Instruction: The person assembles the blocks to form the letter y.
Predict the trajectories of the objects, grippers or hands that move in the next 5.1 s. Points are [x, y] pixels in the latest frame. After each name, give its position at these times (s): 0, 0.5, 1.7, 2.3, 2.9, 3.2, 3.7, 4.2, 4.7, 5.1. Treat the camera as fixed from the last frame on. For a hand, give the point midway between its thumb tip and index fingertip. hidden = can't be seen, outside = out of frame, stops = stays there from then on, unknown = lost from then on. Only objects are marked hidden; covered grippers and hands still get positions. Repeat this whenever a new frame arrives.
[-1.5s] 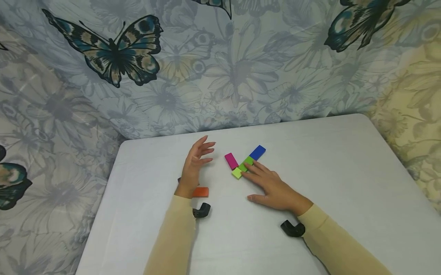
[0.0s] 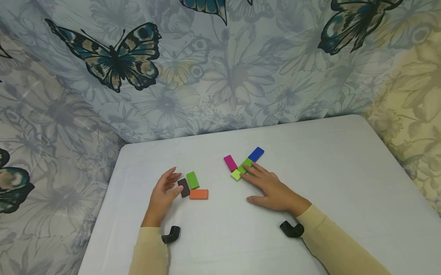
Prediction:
dark brown block: [184, 187] [184, 187] [174, 180] [173, 178] [175, 175] [177, 174] [181, 170] [187, 165] [195, 158] [201, 155]
left hand: [185, 177] [189, 187] [179, 179] [179, 177] [180, 175] [183, 173] [187, 170] [192, 166] [199, 159] [206, 156]

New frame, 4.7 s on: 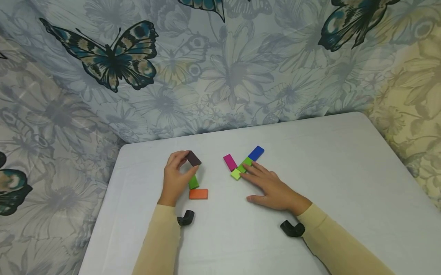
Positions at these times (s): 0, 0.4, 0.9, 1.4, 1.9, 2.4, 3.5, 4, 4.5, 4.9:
dark brown block: [193, 159] [199, 156] [205, 152] [211, 150] [217, 149] [220, 149] stops
left hand: [198, 159] [205, 156] [212, 152] [217, 149] [223, 148] [224, 146] [227, 147] [227, 145] [220, 138] [213, 135]

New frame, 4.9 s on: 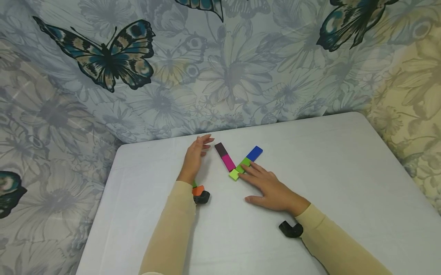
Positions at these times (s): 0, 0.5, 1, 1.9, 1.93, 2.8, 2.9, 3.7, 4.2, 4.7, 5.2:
green block: [194, 185] [194, 185] [194, 185] [194, 185] [194, 185] [194, 185] [188, 182] [192, 178] [193, 177] stops
left hand: [211, 135] [206, 136] [197, 139] [186, 155] [186, 155] [192, 178] [194, 179] [199, 177] [199, 177] [198, 176] [197, 174]

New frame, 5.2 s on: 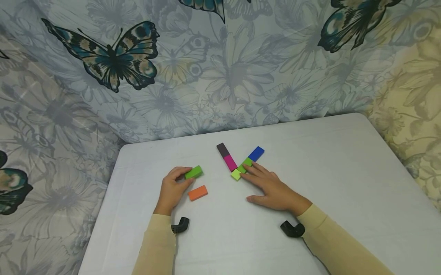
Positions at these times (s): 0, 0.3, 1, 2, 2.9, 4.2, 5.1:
green block: [194, 173] [192, 171] [195, 169] [222, 178] [227, 183] stops
left hand: [199, 174] [198, 173] [201, 171] [228, 179] [234, 187] [227, 183] [204, 167]

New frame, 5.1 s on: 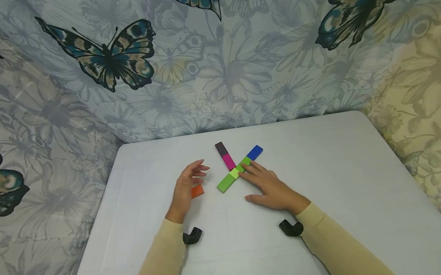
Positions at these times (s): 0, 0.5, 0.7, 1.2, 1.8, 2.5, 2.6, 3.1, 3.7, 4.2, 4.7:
orange block: [197, 191] [197, 191] [197, 191] [197, 191] [197, 191] [193, 192] [193, 192] [194, 191] [194, 192] [203, 194] [211, 198]
left hand: [202, 167] [190, 166] [186, 166] [189, 170] [192, 181] [199, 191] [199, 192] [200, 192] [201, 191] [211, 194] [218, 198]

